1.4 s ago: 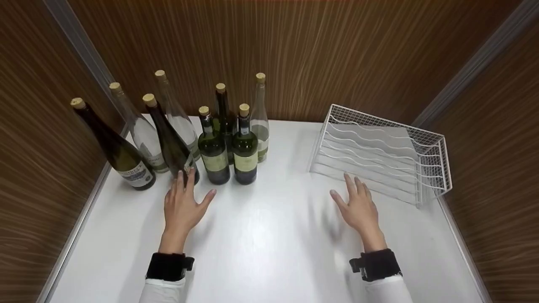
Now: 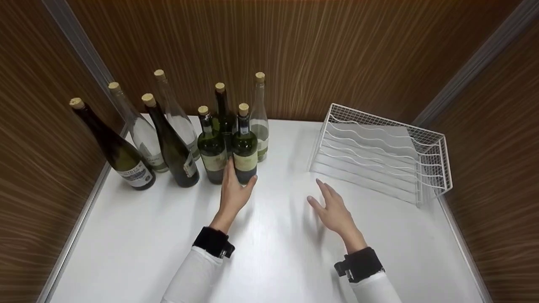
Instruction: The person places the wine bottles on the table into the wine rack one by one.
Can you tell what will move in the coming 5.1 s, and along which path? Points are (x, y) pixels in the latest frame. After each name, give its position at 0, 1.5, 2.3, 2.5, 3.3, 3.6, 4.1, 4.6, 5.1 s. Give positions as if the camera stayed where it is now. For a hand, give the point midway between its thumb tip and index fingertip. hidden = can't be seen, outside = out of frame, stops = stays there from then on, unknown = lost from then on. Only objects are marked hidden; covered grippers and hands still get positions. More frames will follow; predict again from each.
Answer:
green wine bottle with cream label: (245, 151) (250, 150) (271, 157) (274, 165) (281, 182) (282, 184) (285, 185) (291, 188) (311, 193)
left hand: (248, 164) (255, 150) (268, 161) (272, 165) (277, 176) (280, 178) (282, 179) stops
right hand: (317, 186) (304, 185) (315, 178) (320, 175) (323, 185) (316, 195) (313, 207) (320, 212) (340, 219)

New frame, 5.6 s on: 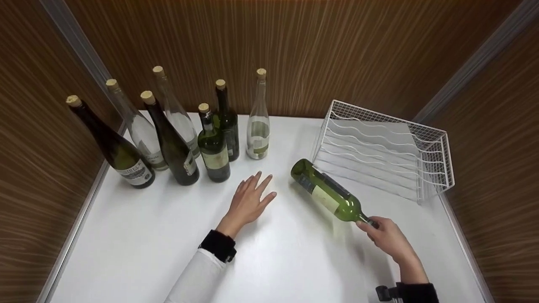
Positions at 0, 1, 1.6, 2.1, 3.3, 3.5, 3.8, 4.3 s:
green wine bottle with cream label: (334, 196) (374, 195) (392, 193) (408, 192) (409, 179) (409, 180) (406, 176) (403, 176)
right hand: (364, 224) (397, 229) (404, 228) (412, 225) (405, 204) (404, 204) (402, 199) (403, 200)

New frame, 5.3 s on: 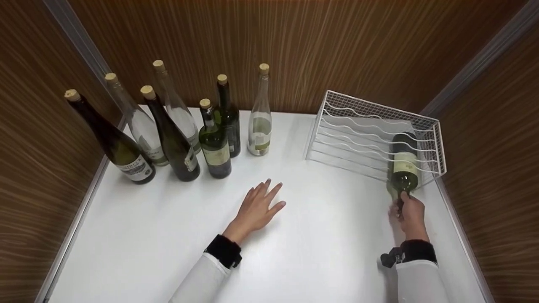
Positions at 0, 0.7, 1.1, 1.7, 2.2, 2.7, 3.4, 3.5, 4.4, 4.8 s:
right hand: (405, 191) (405, 192) (406, 192) (415, 188) (407, 180) (371, 176) (326, 182) (320, 183) (291, 182) unknown

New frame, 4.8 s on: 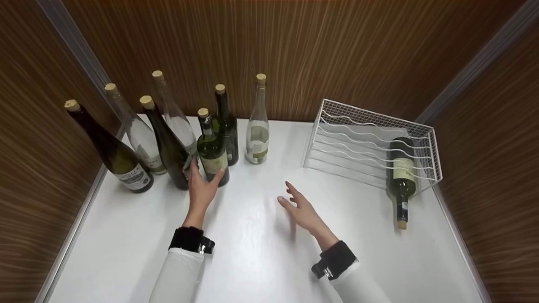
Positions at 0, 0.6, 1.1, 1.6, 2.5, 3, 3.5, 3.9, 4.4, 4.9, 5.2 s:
green wine bottle with cream label: (212, 153) (212, 153) (216, 155) (237, 157) (251, 177) (255, 182) (259, 190) (261, 191) (262, 192) (271, 191) (285, 191)
left hand: (214, 160) (218, 152) (222, 152) (237, 158) (253, 175) (258, 180) (264, 186) (265, 188) (265, 187) (267, 188) (270, 189)

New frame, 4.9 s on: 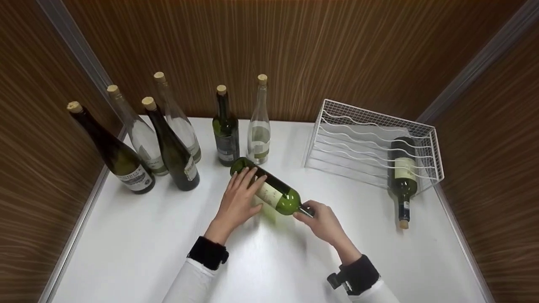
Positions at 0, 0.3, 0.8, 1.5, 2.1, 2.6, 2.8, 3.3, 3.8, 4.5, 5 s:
green wine bottle with cream label: (273, 191) (287, 191) (305, 191) (334, 197) (347, 193) (359, 187) (362, 188) (372, 185) (377, 182) (377, 176) (377, 173)
left hand: (268, 188) (271, 189) (268, 185) (275, 191) (287, 197) (296, 197) unknown
right hand: (300, 210) (313, 211) (331, 213) (360, 218) (370, 219) (375, 214) (377, 214) (380, 211) (381, 207) (381, 198) (380, 195)

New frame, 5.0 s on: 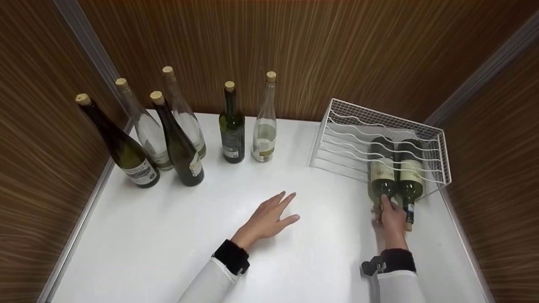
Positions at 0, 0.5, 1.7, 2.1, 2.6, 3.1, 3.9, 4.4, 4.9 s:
right hand: (385, 196) (386, 197) (391, 188) (389, 189) (386, 190) (394, 187) (365, 179) (338, 183) (322, 185)

